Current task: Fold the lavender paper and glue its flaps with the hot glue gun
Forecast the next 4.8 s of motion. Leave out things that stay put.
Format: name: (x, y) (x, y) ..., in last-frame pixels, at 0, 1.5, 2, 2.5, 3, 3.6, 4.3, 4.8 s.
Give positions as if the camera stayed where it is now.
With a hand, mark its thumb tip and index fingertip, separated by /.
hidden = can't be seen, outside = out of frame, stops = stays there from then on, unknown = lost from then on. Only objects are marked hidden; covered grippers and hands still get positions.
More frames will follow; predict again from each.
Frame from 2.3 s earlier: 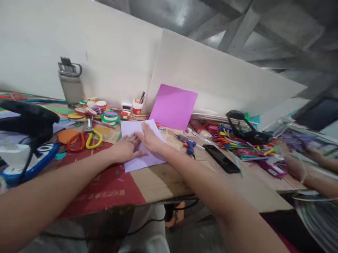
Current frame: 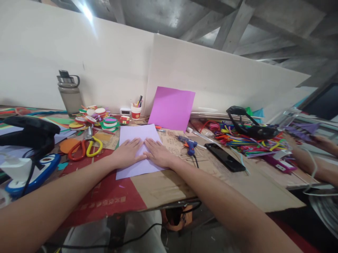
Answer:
lavender paper: (139, 150) (141, 150) (141, 150) (142, 150) (141, 149) (143, 148) (145, 144) (145, 145)
right hand: (144, 153)/(145, 142) (144, 151)/(145, 141) (143, 153)/(145, 142) (145, 151)/(145, 138) (139, 176)/(133, 162) (152, 144)/(152, 150) (180, 133)/(181, 135) (186, 146)/(189, 144)

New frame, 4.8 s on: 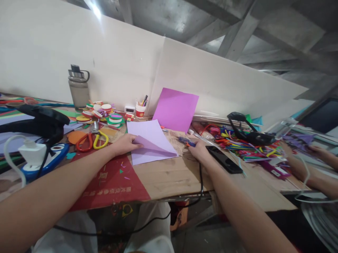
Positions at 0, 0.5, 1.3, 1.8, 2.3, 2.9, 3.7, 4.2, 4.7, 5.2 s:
blue hot glue gun: (188, 142) (194, 125) (158, 143) (145, 144) (143, 143) (144, 144) (155, 144) (156, 142) (154, 144) (148, 147)
left hand: (144, 146)/(142, 146) (142, 141)/(140, 144) (141, 135)/(137, 142) (140, 134)/(134, 142) (140, 134)/(133, 142) (140, 133)/(132, 141) (139, 134)/(130, 140) stops
right hand: (188, 146)/(190, 143) (188, 136)/(191, 132) (161, 151)/(159, 146) (149, 150)/(149, 146) (146, 149)/(146, 143) (148, 151)/(147, 145) (158, 151)/(156, 145) (158, 150)/(158, 145) (156, 151)/(156, 145) (152, 153)/(151, 149)

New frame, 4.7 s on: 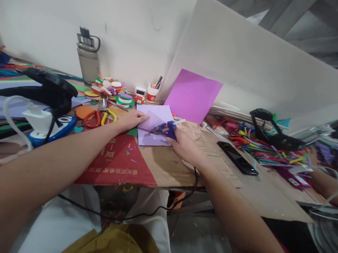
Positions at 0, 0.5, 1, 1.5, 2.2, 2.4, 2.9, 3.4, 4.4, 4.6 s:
blue hot glue gun: (165, 129) (159, 131) (157, 130) (159, 128) (156, 131) (159, 133) (162, 129) (171, 130) (167, 134) (174, 133)
right hand: (166, 137)/(165, 131) (162, 139)/(160, 134) (160, 138)/(158, 133) (161, 136)/(160, 132) (160, 139)/(160, 137) (163, 141)/(162, 137) (165, 138)/(164, 134) (172, 139)/(170, 134) (171, 142)/(168, 135) (175, 140)/(173, 134)

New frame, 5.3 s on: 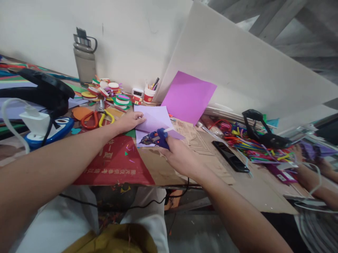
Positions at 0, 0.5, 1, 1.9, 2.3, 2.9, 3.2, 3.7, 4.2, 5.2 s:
blue hot glue gun: (156, 138) (158, 139) (158, 135) (169, 135) (173, 135) (172, 134) (168, 132) (166, 133) (166, 134) (162, 138)
right hand: (160, 147)/(159, 141) (160, 147)/(160, 142) (161, 144)/(160, 138) (173, 143)/(171, 140) (176, 143)/(172, 136) (173, 141)/(172, 137) (170, 140)/(169, 136) (168, 142)/(167, 137) (168, 141)/(167, 136) (162, 145)/(162, 137)

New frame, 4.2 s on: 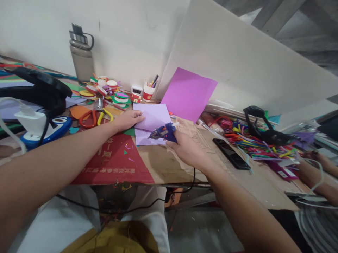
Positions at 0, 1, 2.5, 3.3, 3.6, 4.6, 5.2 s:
blue hot glue gun: (164, 132) (160, 136) (156, 128) (167, 135) (160, 136) (152, 133) (180, 131)
right hand: (167, 139)/(166, 134) (161, 143)/(160, 135) (160, 137)/(159, 132) (169, 143)/(166, 136) (162, 144)/(161, 136) (156, 140)/(156, 136) (181, 138)/(182, 139)

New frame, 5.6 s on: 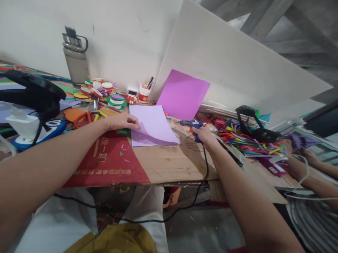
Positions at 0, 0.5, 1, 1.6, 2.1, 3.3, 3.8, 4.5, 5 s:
blue hot glue gun: (193, 125) (190, 132) stops
left hand: (140, 127)/(134, 129) (139, 114)/(139, 122) (133, 111)/(133, 114) (127, 107)/(129, 111) unknown
right hand: (191, 128)/(192, 132) (165, 122)/(164, 123) (131, 133)/(132, 120) (121, 126)/(126, 116) (120, 120)/(126, 114) (128, 130)/(132, 119) (122, 134)/(125, 120) (118, 139)/(122, 122) (121, 137)/(125, 123)

